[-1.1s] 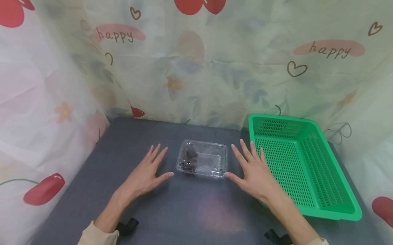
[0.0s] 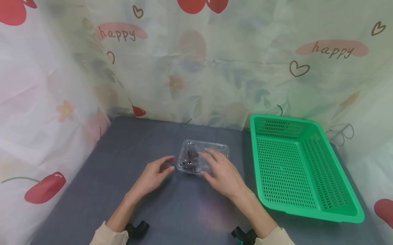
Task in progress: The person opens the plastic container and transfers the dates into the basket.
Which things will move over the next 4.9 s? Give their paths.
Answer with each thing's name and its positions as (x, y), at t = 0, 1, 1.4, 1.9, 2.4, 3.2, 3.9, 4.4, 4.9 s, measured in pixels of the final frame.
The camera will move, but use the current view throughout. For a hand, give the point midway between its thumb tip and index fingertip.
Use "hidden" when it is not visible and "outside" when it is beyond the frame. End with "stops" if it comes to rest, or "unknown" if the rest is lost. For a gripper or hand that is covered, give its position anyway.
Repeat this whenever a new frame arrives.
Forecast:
left hand: (176, 161) (178, 168) stops
right hand: (201, 161) (186, 165) (183, 166) (181, 167) (180, 167) (181, 165) (183, 157) (186, 144) (186, 136)

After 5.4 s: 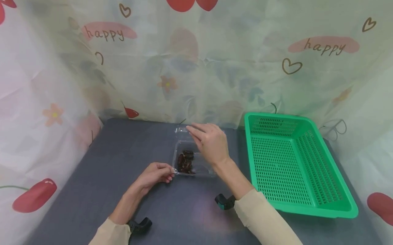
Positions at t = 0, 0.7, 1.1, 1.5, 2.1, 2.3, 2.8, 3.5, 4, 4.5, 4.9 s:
dark brown date: hidden hidden hidden hidden hidden hidden (187, 165) (186, 164) (186, 163) (194, 158) (209, 152)
left hand: (174, 170) (173, 172) (173, 171) (172, 161) (177, 158) stops
right hand: (189, 130) (210, 122) (209, 132) (202, 142) (191, 154) (191, 156) (189, 164) (186, 164) (185, 161) (195, 158) (208, 151)

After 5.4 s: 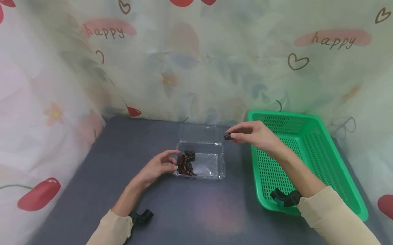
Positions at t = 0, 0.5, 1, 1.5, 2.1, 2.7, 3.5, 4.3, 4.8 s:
dark brown date: (229, 137) (247, 124) (257, 119) (259, 124) (259, 134) stops
right hand: (228, 135) (247, 123) (256, 118) (259, 125) (258, 133) (258, 135) (261, 125) (248, 121) (234, 127)

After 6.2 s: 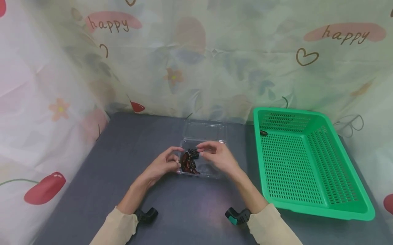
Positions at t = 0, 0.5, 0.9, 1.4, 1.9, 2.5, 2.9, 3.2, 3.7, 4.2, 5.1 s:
dark brown date: hidden hidden (194, 155) (194, 154) (194, 155) (194, 152) (194, 150) (197, 146) (215, 141) (238, 130) (268, 123)
right hand: (199, 150) (196, 149) (196, 151) (193, 155) (192, 156) (190, 152) (190, 150) (196, 146) (214, 142) (237, 131) (266, 122)

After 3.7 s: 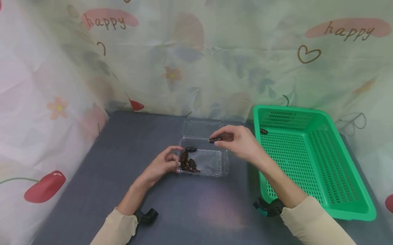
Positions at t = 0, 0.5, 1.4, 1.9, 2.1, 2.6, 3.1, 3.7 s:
dark brown date: (214, 140) (238, 129) (269, 122) (278, 125) (279, 127) (277, 133) stops
right hand: (213, 141) (236, 130) (267, 121) (276, 125) (277, 127) (274, 131) (273, 132) (274, 125)

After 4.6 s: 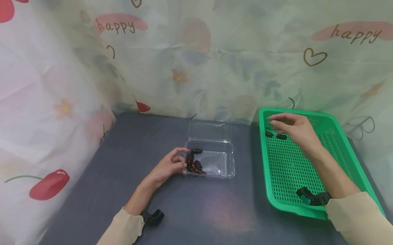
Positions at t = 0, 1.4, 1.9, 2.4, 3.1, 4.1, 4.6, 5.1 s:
dark brown date: (198, 165) (198, 165) (198, 165) (198, 165) (197, 165) (198, 159) (204, 151) (220, 150)
right hand: (268, 120) (213, 152) (205, 158) (199, 162) (197, 165) (197, 158) (202, 150) (221, 148)

